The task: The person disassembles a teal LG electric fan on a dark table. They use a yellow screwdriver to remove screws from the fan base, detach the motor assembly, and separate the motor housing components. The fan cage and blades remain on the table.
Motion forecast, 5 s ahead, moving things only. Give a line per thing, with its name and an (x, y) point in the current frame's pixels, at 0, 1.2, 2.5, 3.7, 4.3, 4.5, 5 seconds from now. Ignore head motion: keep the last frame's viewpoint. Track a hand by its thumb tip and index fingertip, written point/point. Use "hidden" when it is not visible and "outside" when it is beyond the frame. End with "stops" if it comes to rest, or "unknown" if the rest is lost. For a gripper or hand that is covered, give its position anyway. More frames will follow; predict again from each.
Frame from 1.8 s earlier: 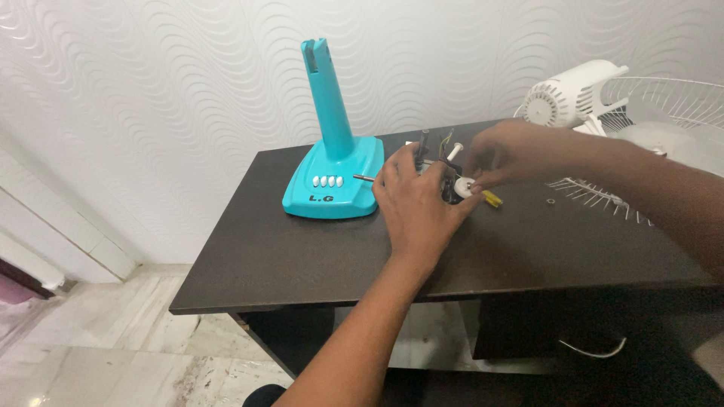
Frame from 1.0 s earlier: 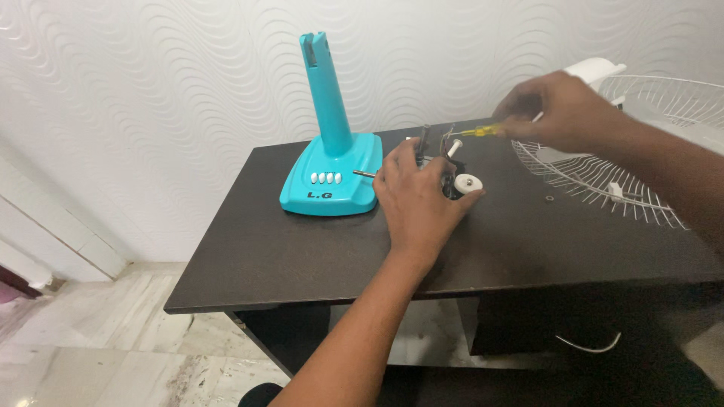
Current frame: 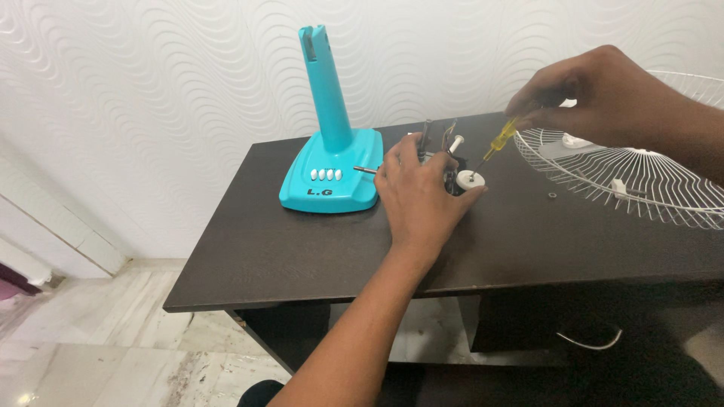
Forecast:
yellow screwdriver: (499, 140) (487, 151) (487, 156) (489, 155) (482, 165) (479, 178) (494, 183)
left hand: (481, 192)/(451, 169) (479, 194)/(450, 170) (477, 192)/(449, 169) (472, 198)/(446, 168) (467, 200)/(445, 163) (465, 204)/(451, 155) (465, 209)/(452, 169)
right hand: (524, 121)/(519, 111) (494, 143)/(522, 132) (485, 162)/(492, 155) (489, 167)/(483, 159) (489, 168)/(476, 166) (488, 172)/(477, 170) (495, 182)/(501, 177)

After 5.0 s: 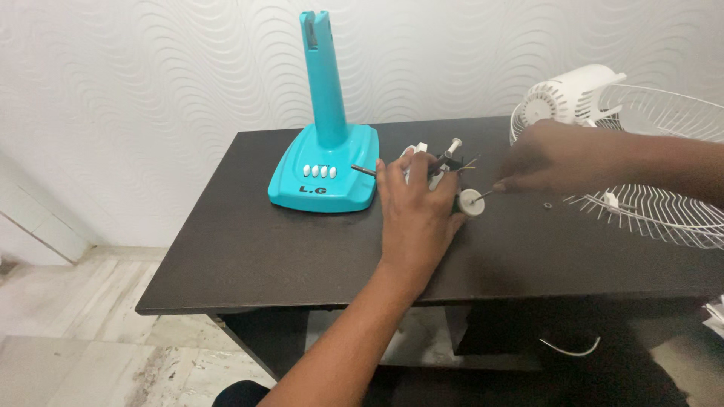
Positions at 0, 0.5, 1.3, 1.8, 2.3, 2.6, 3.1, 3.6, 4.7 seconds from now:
yellow screwdriver: (496, 190) (541, 184) (560, 219) stops
fan motor with white front plate: (433, 179) (432, 185) (438, 204) (438, 214) (440, 216) (448, 208) (469, 141) (440, 150) (451, 157)
white oscillation pin with black cover: (451, 150) (457, 155) (460, 167) (460, 167) (449, 169) (501, 133) (572, 112) (579, 100) (506, 105)
left hand: (466, 215)/(455, 174) (445, 223)/(449, 184) (433, 236)/(471, 198) (429, 247)/(435, 188) (431, 243)/(433, 198) (435, 245)/(422, 191) (434, 136)/(455, 137) (400, 130)/(466, 146) (410, 137)/(469, 157)
right hand: (496, 190)/(501, 184) (544, 189)/(544, 184) (469, 232)/(472, 203) (483, 205)/(488, 200) (448, 178)/(442, 162) (492, 148)/(491, 142) (573, 121)/(559, 116) (545, 107)/(535, 90) (475, 120)/(481, 102)

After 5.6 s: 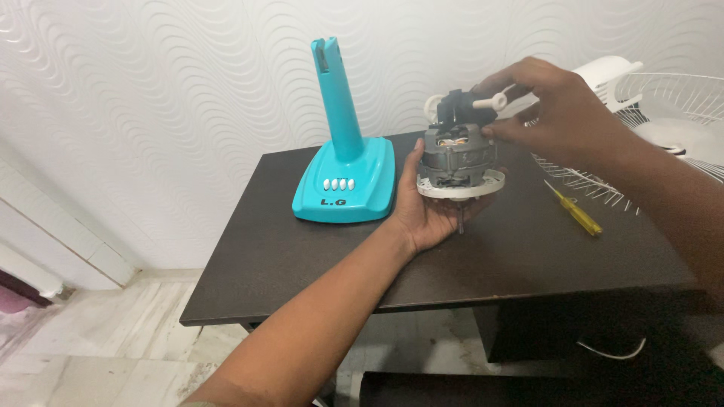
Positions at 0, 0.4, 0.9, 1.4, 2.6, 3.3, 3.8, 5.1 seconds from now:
fan motor with white front plate: (457, 156) (462, 159) (470, 159) (466, 159) (472, 161) (474, 163) (474, 162) (485, 158)
white oscillation pin with black cover: (484, 104) (495, 108) (507, 113) (490, 100) (491, 111) (506, 108) (509, 108) (524, 117)
left hand: (415, 138)/(481, 150) (420, 139)/(487, 154) (430, 140)/(491, 160) (426, 139)/(487, 161) (433, 144)/(484, 160) (432, 142)/(489, 162) (432, 143)/(489, 161) (439, 145)/(500, 166)
right hand: (486, 132)/(485, 97) (504, 107)/(487, 92) (503, 94)/(505, 84) (477, 119)/(494, 80) (493, 102)/(486, 96) (477, 117)/(481, 105) (478, 117)/(482, 107) (495, 126)/(505, 113)

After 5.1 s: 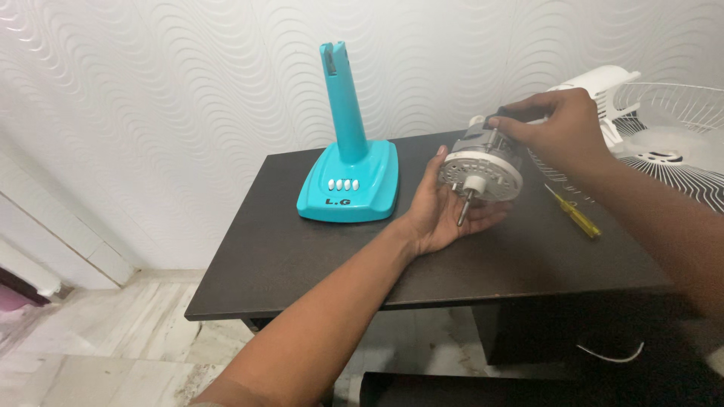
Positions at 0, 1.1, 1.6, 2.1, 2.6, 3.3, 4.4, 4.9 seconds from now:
fan motor with white front plate: (484, 159) (476, 169) (485, 187) (480, 191) (478, 178) (455, 132) stops
white plastic neck bracket: (610, 133) (610, 133) (610, 133) (610, 133) (610, 133) (610, 133) (593, 135) (611, 129)
left hand: (439, 146)/(499, 168) (461, 168)/(493, 197) (477, 168)/(451, 172) (477, 181)/(477, 159) (465, 160)/(467, 156) (416, 126)/(461, 121) (425, 131)/(478, 136) (425, 133)/(477, 137)
right hand: (494, 129)/(503, 116) (497, 166)/(493, 157) (483, 165)/(477, 152) (487, 168)/(490, 145) (500, 145)/(494, 144) (513, 145)/(503, 146) (587, 151)/(609, 123) (592, 144)/(620, 135)

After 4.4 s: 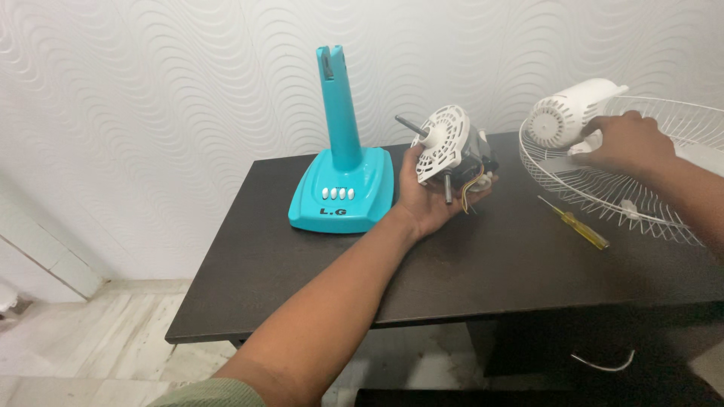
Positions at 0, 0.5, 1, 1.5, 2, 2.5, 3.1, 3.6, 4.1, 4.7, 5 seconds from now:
fan motor with white front plate: (455, 147) (452, 148) (451, 148) (440, 144) (430, 139) (426, 141) (428, 140) (456, 143) (463, 148) (466, 146) (463, 153)
white plastic neck bracket: (584, 148) (600, 143) (567, 158) (520, 180) (508, 174) (495, 178) (498, 177) (487, 191) (481, 204) (493, 196) (500, 183)
left hand: (421, 141)/(473, 147) (420, 143)/(471, 148) (420, 144)/(470, 147) (412, 143)/(454, 142) (412, 141)/(444, 143) (417, 142)/(439, 143) (423, 143)/(436, 142) (446, 147)/(458, 147) (446, 149)/(444, 155) (454, 156)/(448, 149) (453, 171)/(455, 148)
right hand: (575, 163)/(595, 137) (580, 157)/(605, 148) (617, 107)/(630, 110) (535, 166)/(512, 170) (506, 183)/(508, 170) (492, 193)/(500, 177) (489, 192)/(501, 182) (487, 192)/(495, 190) (478, 207)/(490, 204) (485, 198)/(502, 192) (492, 197)/(503, 189)

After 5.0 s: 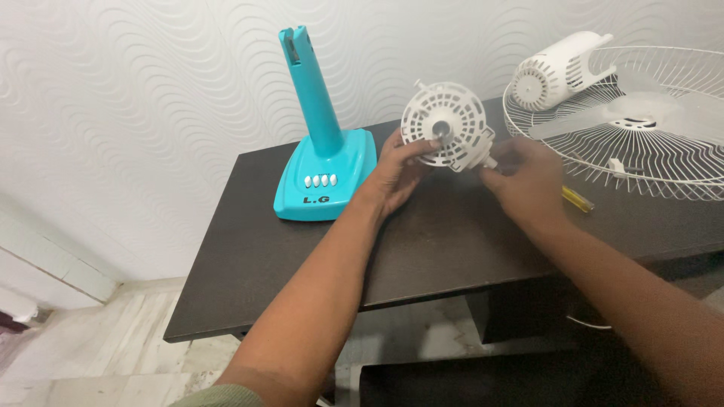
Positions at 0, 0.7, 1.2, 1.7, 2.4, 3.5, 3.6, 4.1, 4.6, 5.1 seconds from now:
fan motor with white front plate: (443, 124) (439, 134) (438, 132) (447, 129) (457, 134) (401, 138) (402, 142) (419, 164) (431, 170) (407, 167)
white oscillation pin with black cover: (422, 87) (423, 88) (419, 95) (402, 103) (413, 102) (363, 109) (365, 113) (391, 129) (411, 125) (386, 127)
white plastic neck bracket: (481, 151) (484, 155) (482, 155) (481, 166) (498, 162) (499, 151) (549, 107) (596, 141) stops
white vented motor housing: (560, 72) (560, 72) (560, 72) (560, 72) (560, 72) (560, 72) (560, 72) (565, 72) (568, 38) (482, 128)
left hand: (434, 144)/(436, 119) (445, 168)/(436, 120) (447, 150)/(437, 128) (463, 150)/(402, 123) (469, 156)/(393, 104) (419, 156)/(362, 114) (418, 160)/(366, 116) (404, 181)/(395, 126) (399, 180)/(398, 130) (378, 176)/(402, 139)
right hand: (477, 167)/(488, 157) (477, 164)/(493, 150) (480, 171)/(500, 128) (457, 192)/(512, 106) (476, 173)/(494, 108) (492, 173)/(498, 144) (533, 126)/(557, 100) (571, 63)/(613, 41) (578, 16)/(588, 2) (481, 97)/(464, 76)

